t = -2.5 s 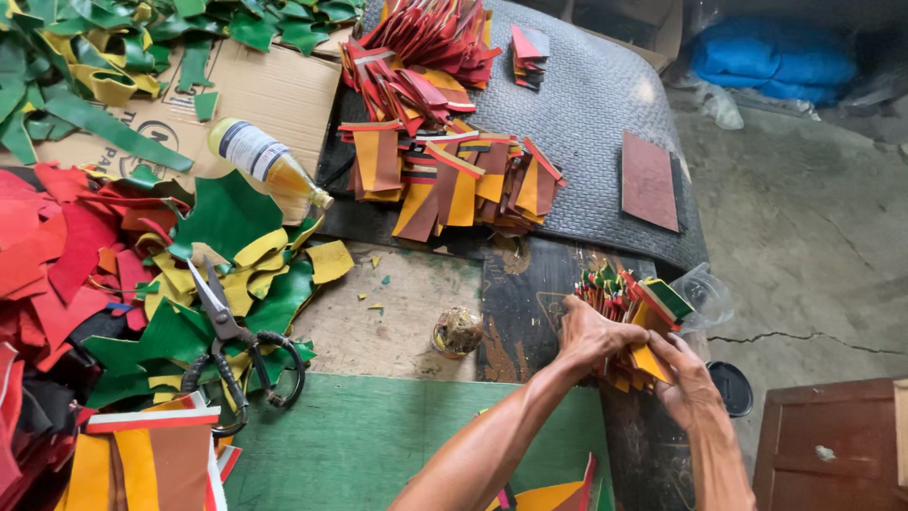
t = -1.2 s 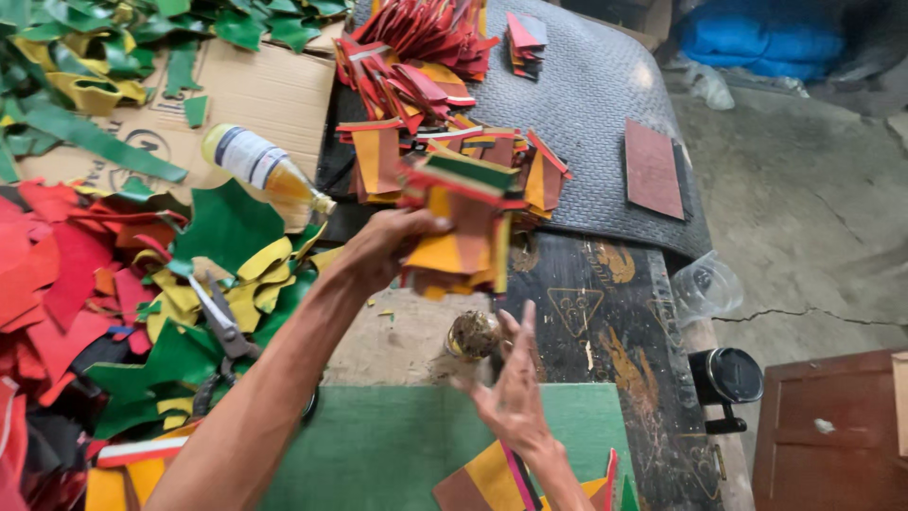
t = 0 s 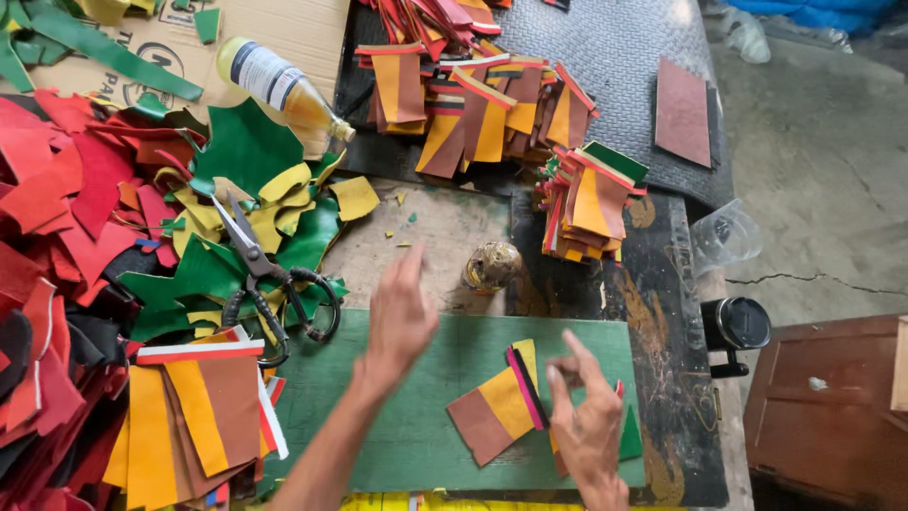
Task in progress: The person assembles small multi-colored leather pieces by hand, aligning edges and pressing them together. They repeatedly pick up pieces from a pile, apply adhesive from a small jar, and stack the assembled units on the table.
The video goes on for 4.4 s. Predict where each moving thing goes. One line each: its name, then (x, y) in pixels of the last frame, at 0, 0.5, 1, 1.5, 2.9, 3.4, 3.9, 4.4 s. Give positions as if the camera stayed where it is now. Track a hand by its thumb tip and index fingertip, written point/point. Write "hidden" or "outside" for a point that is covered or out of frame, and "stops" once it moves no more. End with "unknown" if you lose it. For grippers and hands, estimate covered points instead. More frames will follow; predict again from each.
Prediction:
brown and yellow leather piece with pink stripe: (497, 409) (503, 408) (413, 398) (394, 396) (404, 408) stops
green leather strip: (526, 358) (519, 360) (523, 359) (485, 428) (456, 432) stops
left hand: (424, 291)/(426, 256) (482, 425)/(480, 388) (381, 418)/(393, 385) (398, 433)/(377, 397) (430, 447)/(413, 397) (425, 452)/(408, 396) (429, 457)/(411, 399) (415, 464)/(408, 395)
right hand: (551, 374)/(568, 334) (557, 382)/(559, 330) (527, 379)/(542, 339) (487, 440)/(497, 395) (452, 458)/(463, 406) (454, 457)/(467, 402) stops

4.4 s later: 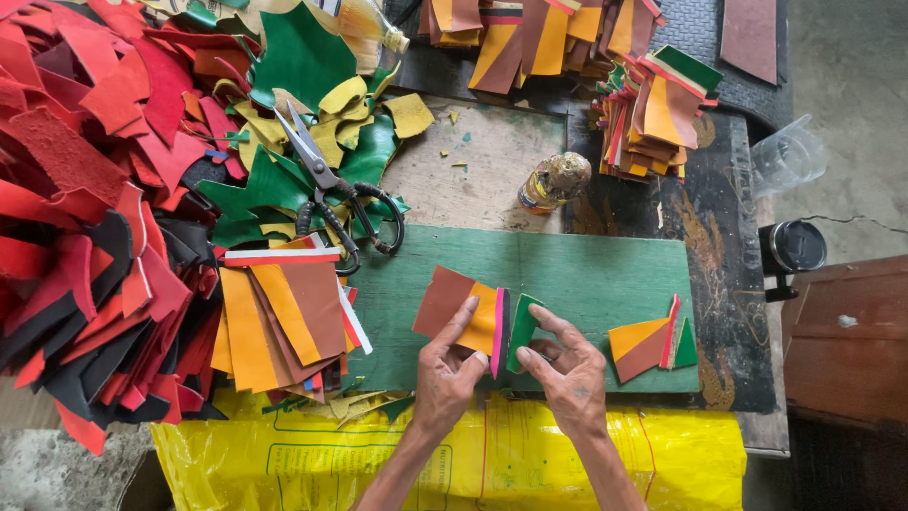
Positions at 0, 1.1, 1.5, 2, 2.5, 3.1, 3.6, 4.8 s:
green leather strip: (524, 332) (521, 330) (522, 329) (534, 317) (544, 320) (545, 328) (546, 339) (539, 346)
left hand: (481, 357)/(474, 296) (497, 352)/(474, 293) (498, 352)/(472, 293) (509, 341)/(481, 277) (516, 348)/(480, 279) (518, 353)/(481, 285) (521, 361)/(488, 292) (516, 358)/(484, 301)
right hand: (519, 355)/(531, 307) (515, 360)/(529, 305) (515, 359)/(532, 305) (524, 360)/(536, 309) (531, 366)/(548, 314) (532, 376)/(546, 321) (537, 370)/(545, 329) (528, 370)/(538, 336)

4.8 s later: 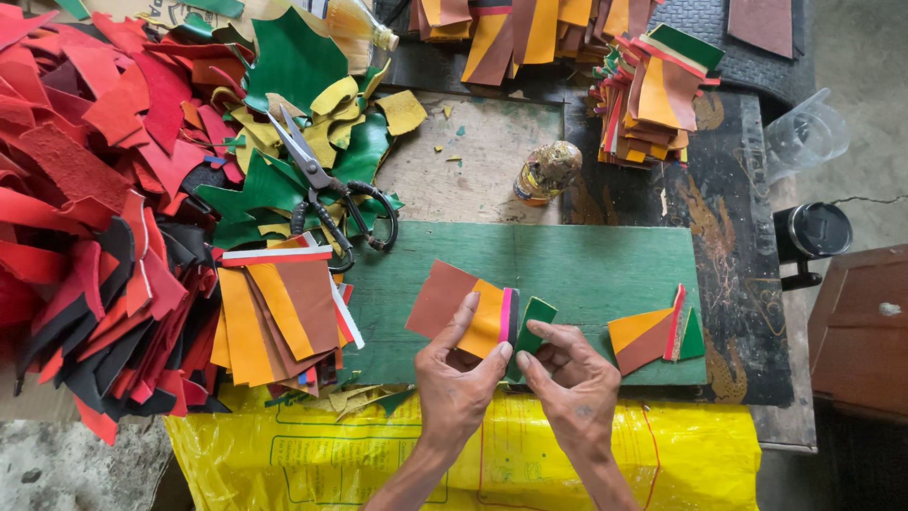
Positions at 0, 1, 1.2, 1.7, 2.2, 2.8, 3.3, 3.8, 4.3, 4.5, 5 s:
brown and yellow leather piece with pink stripe: (464, 309) (471, 309) (470, 315) (467, 315) (469, 316) (471, 318) (471, 317) (469, 316) (470, 316) (469, 317) (473, 330)
green leather strip: (532, 334) (530, 343) (526, 348) (525, 349) (525, 350) (520, 356) (519, 356) (514, 360) (515, 361) (515, 361) (522, 362)
left hand: (507, 346)/(476, 291) (510, 345)/(485, 295) (510, 343)/(486, 299) (509, 344)/(484, 300) (510, 344)/(486, 307) (510, 342)/(485, 308) (508, 341)/(487, 312) (508, 340)/(486, 313) (508, 339)/(488, 315) (508, 338)/(487, 316) (511, 345)/(485, 306)
right hand: (521, 358)/(531, 324) (525, 358)/(535, 321) (532, 351)/(536, 319) (527, 354)/(534, 323) (545, 349)/(551, 331) (531, 353)/(536, 330) (533, 346)/(546, 333) (530, 346)/(534, 326) (530, 345)/(535, 326) (528, 347)/(533, 328) (526, 345)/(542, 321)

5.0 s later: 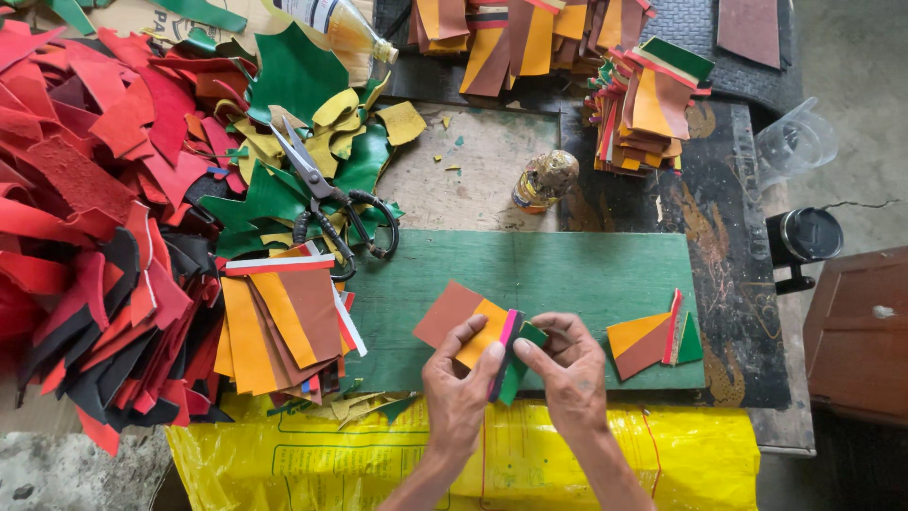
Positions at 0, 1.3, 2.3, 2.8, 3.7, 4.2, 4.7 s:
brown and yellow leather piece with pink stripe: (468, 331) (466, 377) (465, 372) (462, 376) (486, 374) (487, 376) (486, 365)
green leather strip: (518, 362) (524, 376) (523, 373) (521, 379) (542, 368) (536, 358) (533, 349)
left hand: (506, 345)/(480, 307) (500, 354)/(508, 312) (493, 337)/(501, 307) (490, 337)/(499, 310) (504, 336)/(506, 308) (501, 337)/(492, 318) (496, 331)/(489, 308)
right hand: (522, 345)/(536, 320) (521, 347)/(529, 337) (519, 343)/(528, 332) (519, 345)/(526, 338) (541, 334)/(537, 314) (520, 338)/(519, 343) (523, 326)/(519, 326)

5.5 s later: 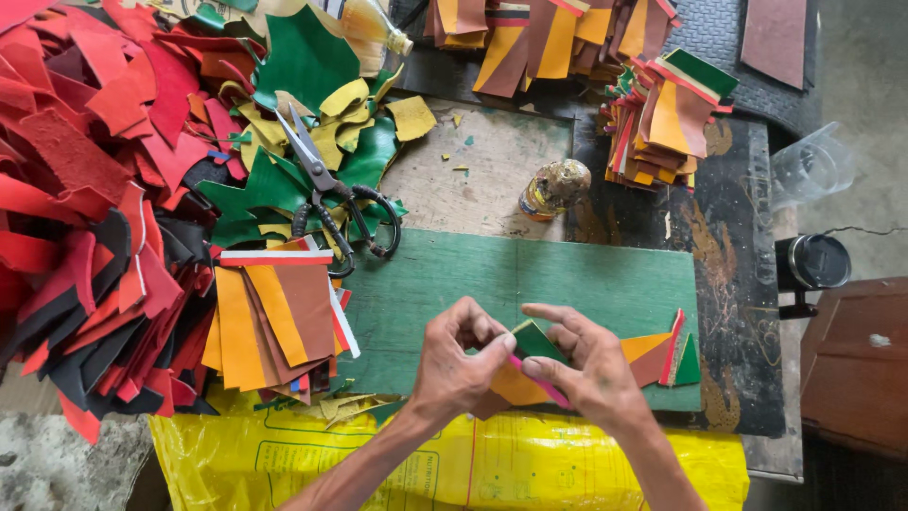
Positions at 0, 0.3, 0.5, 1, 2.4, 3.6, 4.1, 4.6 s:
brown and yellow leather piece with pink stripe: (511, 387) (511, 341) (512, 333) (496, 332) (509, 342) (509, 342) (503, 341) (546, 296)
green leather strip: (538, 346) (511, 287) (508, 280) (512, 282) (514, 288) hidden (520, 288) (568, 278)
left hand: (507, 341)/(481, 342) (487, 308)/(468, 288) (465, 325)/(452, 299) (473, 348)/(475, 311) (475, 357)/(485, 313) (523, 375)/(538, 267) (500, 337)/(486, 307) (558, 299)/(566, 254)
right hand: (527, 359)/(528, 325) (545, 292)/(565, 241) (533, 321)/(534, 291) (500, 357)/(509, 317) (523, 358)/(555, 302) (600, 409)/(619, 371) (696, 396)/(740, 371) (712, 385)/(725, 369)

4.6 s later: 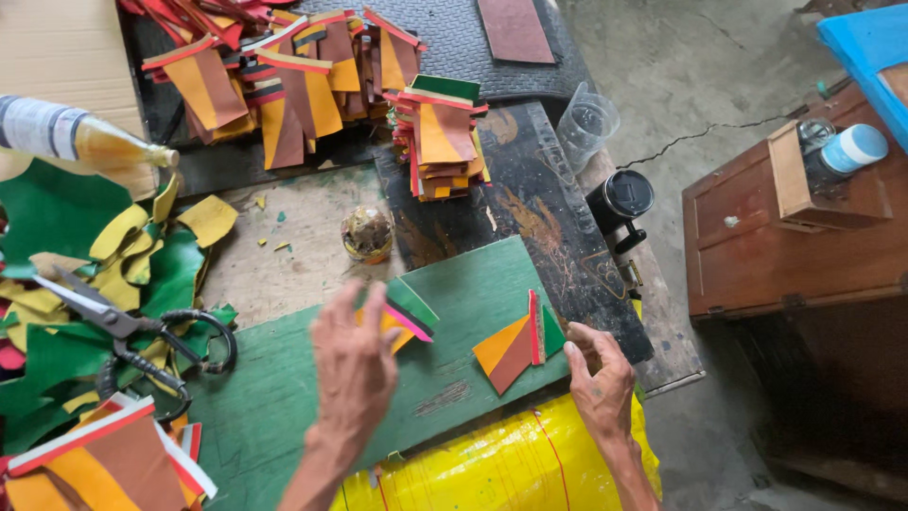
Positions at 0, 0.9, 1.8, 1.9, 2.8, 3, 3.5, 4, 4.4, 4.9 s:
brown and yellow leather piece with pink stripe: (393, 329) (372, 322) stops
brown and yellow leather piece with red stripe: (508, 351) (432, 379) (352, 391) (351, 391) (358, 389) (360, 389) (370, 394) (371, 400) stops
green leather triangle: (552, 334) (479, 366) (422, 361) stops
left hand: (391, 333)/(375, 291) (430, 381)/(422, 347) (348, 407)/(378, 366) (348, 407)/(378, 366) (356, 408)/(382, 366) (357, 408)/(382, 367) (360, 403)/(392, 375) (325, 380)/(384, 370) (333, 379)/(386, 371) (352, 388)/(392, 365)
right hand: (569, 344)/(574, 325) (490, 370)/(483, 364) (423, 375)/(422, 351) (422, 376)/(421, 351) (423, 376)/(421, 353) (422, 376)/(420, 352) (434, 362)/(427, 346) (437, 371)/(429, 358) (426, 387)/(426, 354) (423, 389)/(429, 351)

